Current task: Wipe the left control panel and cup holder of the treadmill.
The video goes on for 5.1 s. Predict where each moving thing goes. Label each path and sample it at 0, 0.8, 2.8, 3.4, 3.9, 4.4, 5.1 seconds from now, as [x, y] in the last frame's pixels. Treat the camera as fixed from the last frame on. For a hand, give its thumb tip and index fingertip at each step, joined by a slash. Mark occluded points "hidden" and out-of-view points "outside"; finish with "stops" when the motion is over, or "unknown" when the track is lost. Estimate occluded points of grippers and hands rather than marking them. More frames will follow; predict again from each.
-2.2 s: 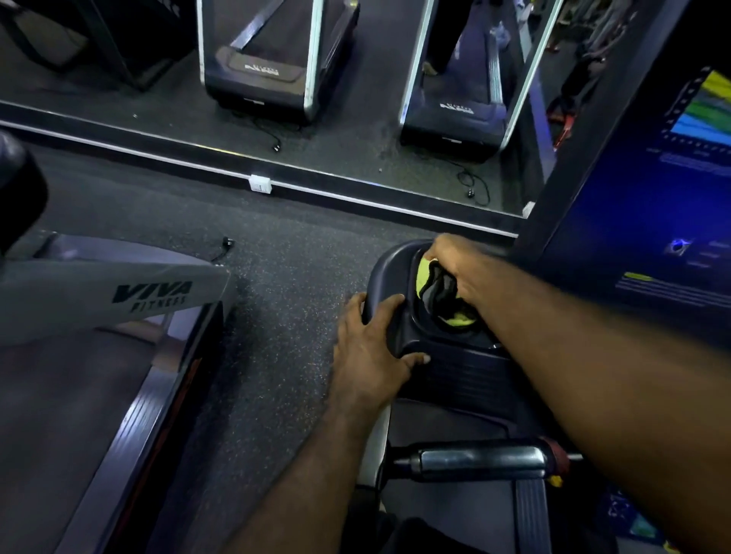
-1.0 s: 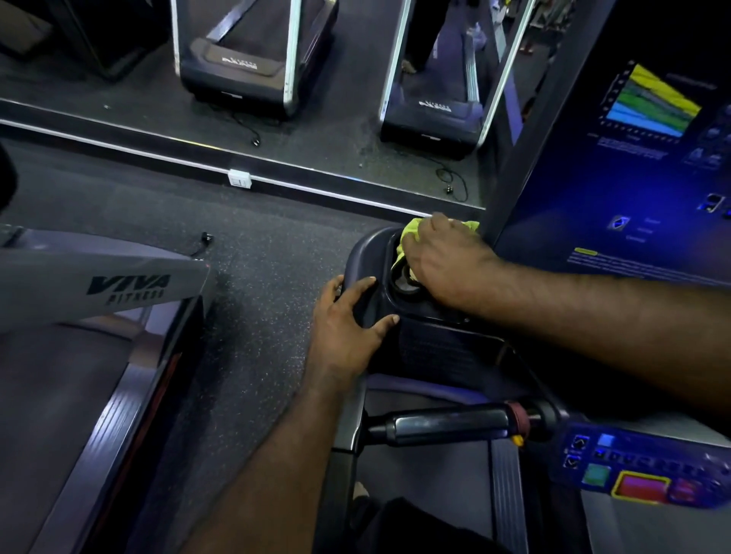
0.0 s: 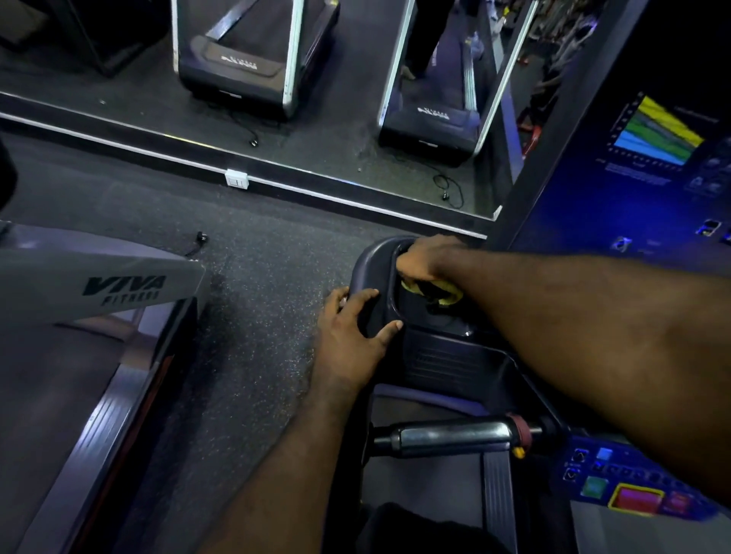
yellow-green and black cleaning cloth: [432, 290] [422, 221] [426, 289] [426, 303] [421, 288] [417, 274] [406, 274]
left hand: [399, 322]/[376, 291] [397, 325]/[375, 291] [395, 324]/[374, 289] [397, 325]/[377, 289] [396, 327]/[374, 290] [396, 326]/[377, 289] [417, 330]/[384, 286]
right hand: [409, 258]/[419, 276] [420, 267]/[405, 234] [416, 264]/[409, 272] [408, 295]/[414, 289] unknown

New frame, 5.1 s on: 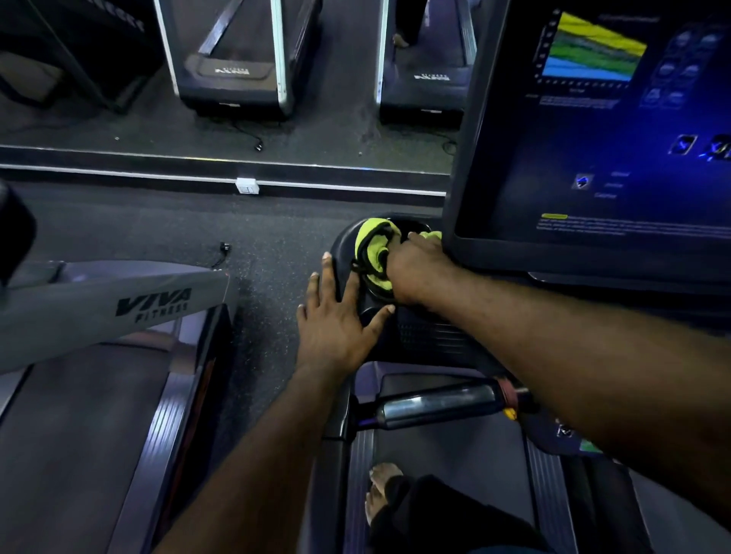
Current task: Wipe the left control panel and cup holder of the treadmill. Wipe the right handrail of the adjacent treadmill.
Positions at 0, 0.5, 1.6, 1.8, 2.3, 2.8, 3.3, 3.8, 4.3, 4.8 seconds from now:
yellow-green and black cleaning cloth: [379, 251] [400, 252] [484, 306] [439, 323] [447, 358] hidden hidden hidden hidden hidden
left hand: [389, 305]/[356, 267] [398, 315]/[348, 256] [412, 347]/[397, 278] [401, 362]/[399, 296] [462, 407]/[421, 397] unknown
right hand: [403, 284]/[401, 250] [392, 278]/[402, 274] [528, 344]/[515, 304] [493, 352]/[496, 342] [485, 374]/[466, 334] unknown

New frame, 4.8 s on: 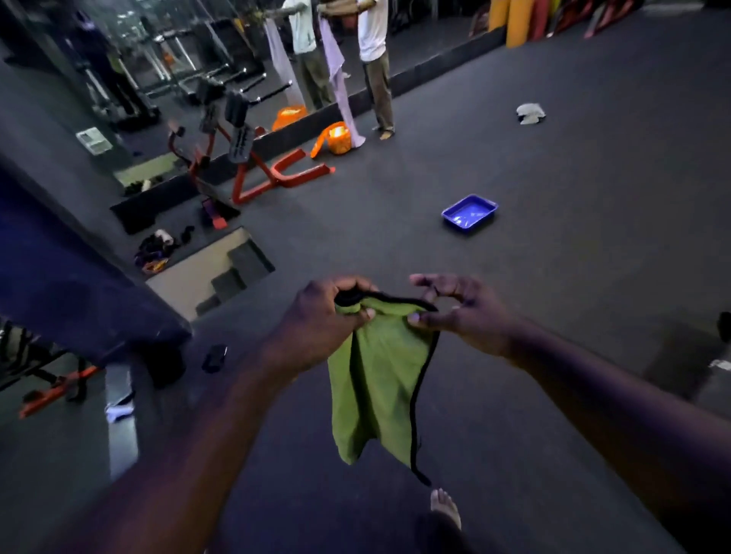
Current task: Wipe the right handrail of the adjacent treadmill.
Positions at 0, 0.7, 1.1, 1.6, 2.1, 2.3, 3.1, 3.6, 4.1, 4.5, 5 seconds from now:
yellow-green and black cleaning cloth: [383, 368] [533, 207] [708, 183] outside outside outside hidden hidden hidden hidden hidden
left hand: [375, 313]/[380, 298] [542, 183]/[544, 173] [716, 161]/[721, 146] outside outside outside unknown
right hand: [412, 324]/[432, 314] [576, 216]/[578, 207] outside outside outside outside unknown

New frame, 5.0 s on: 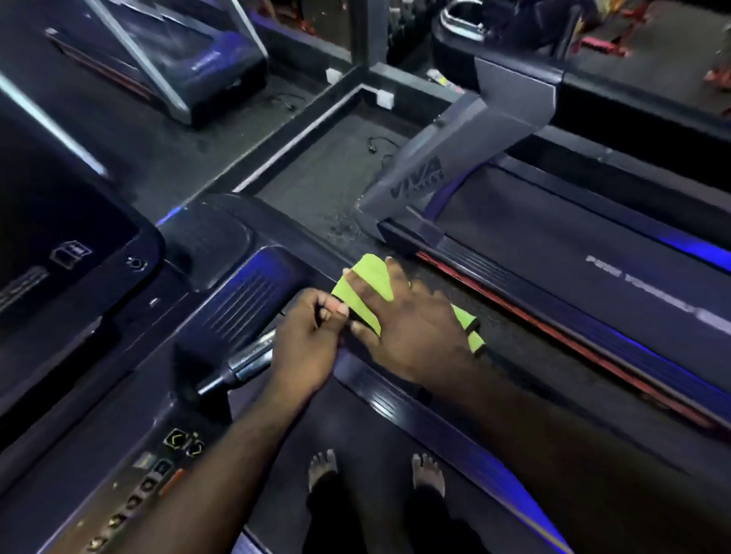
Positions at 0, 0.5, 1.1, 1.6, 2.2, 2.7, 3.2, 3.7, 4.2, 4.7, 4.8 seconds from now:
yellow-green and black cleaning cloth: [383, 295] [405, 305] [397, 285] [394, 300] [415, 328] [424, 327] [449, 328] [474, 351] [470, 354] [509, 385] [525, 393]
left hand: [344, 308]/[342, 315] [346, 328]/[348, 302] [353, 341]/[350, 307] [343, 338]/[343, 314] [368, 364]/[368, 297] [384, 351]/[374, 293] [396, 339]/[363, 298] [418, 336]/[372, 286] [416, 355]/[401, 291] [455, 333]/[424, 320] [459, 333]/[428, 320]
right hand: [356, 321]/[355, 266] [374, 316]/[388, 272] [366, 274]/[397, 268] [353, 307]/[392, 278] [411, 282]/[429, 298] [421, 287]/[426, 275] [429, 299]/[419, 300] [457, 314]/[452, 328] [473, 314]/[480, 323] [513, 399]/[530, 380] [530, 410]/[549, 393]

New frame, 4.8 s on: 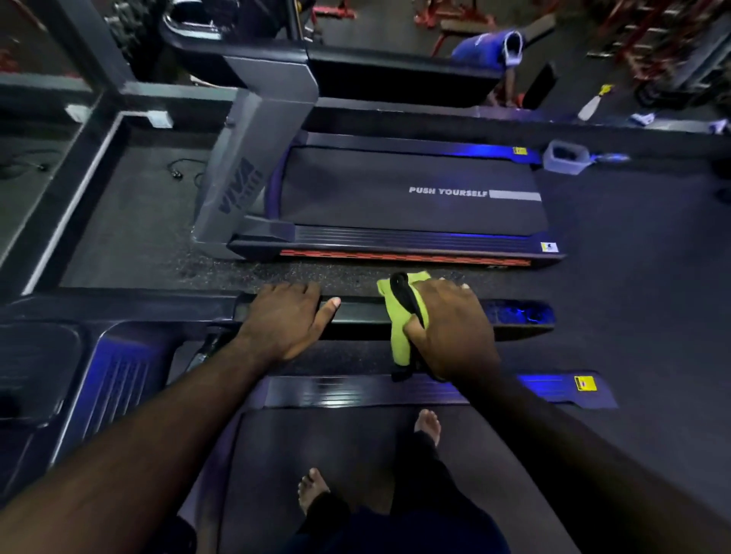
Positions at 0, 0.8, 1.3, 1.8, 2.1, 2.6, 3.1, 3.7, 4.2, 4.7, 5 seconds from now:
yellow-green and black cleaning cloth: [404, 313] [434, 313] [456, 305] [467, 312] [500, 311] [507, 306] [516, 296] [488, 296] [447, 297] [430, 294] [374, 293]
left hand: [336, 300]/[309, 305] [401, 283]/[374, 302] [413, 280]/[388, 301] [416, 278]/[389, 301] [419, 280]/[391, 300] [421, 279]/[391, 300] [407, 282]/[387, 286] [404, 279]/[384, 284] [404, 279]/[384, 273] [388, 283]/[370, 267] [336, 330]/[300, 324]
right hand: [412, 323]/[419, 303] [440, 286]/[439, 283] [460, 302]/[453, 273] [474, 304]/[468, 291] [513, 311]/[499, 291] [522, 287]/[507, 294] [528, 294]/[505, 280] [489, 290]/[458, 289] [451, 297]/[416, 288] [438, 294]/[402, 287] [384, 288]/[346, 286]

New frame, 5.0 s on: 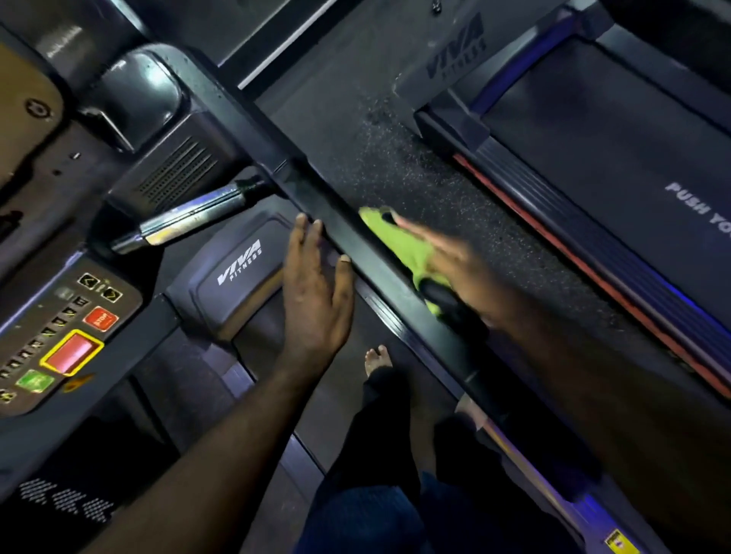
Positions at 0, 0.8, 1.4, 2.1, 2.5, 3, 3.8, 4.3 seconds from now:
yellow-green and black cleaning cloth: [413, 260] [322, 254] [309, 279] [308, 275] [317, 280] [407, 375] [301, 203] [331, 255]
left hand: [339, 260]/[317, 226] [264, 253]/[276, 246] [265, 319]/[291, 315] [267, 293]/[298, 278] [263, 273]/[292, 265] [313, 319]/[358, 308] [251, 261]/[300, 248] [256, 289]/[295, 280]
right hand: [425, 265]/[396, 228] [350, 294]/[337, 295] [307, 276]/[310, 268] [327, 288]/[309, 288] [355, 303]/[340, 312] [444, 400]/[413, 395] [326, 247]/[277, 202] [340, 312]/[360, 299]

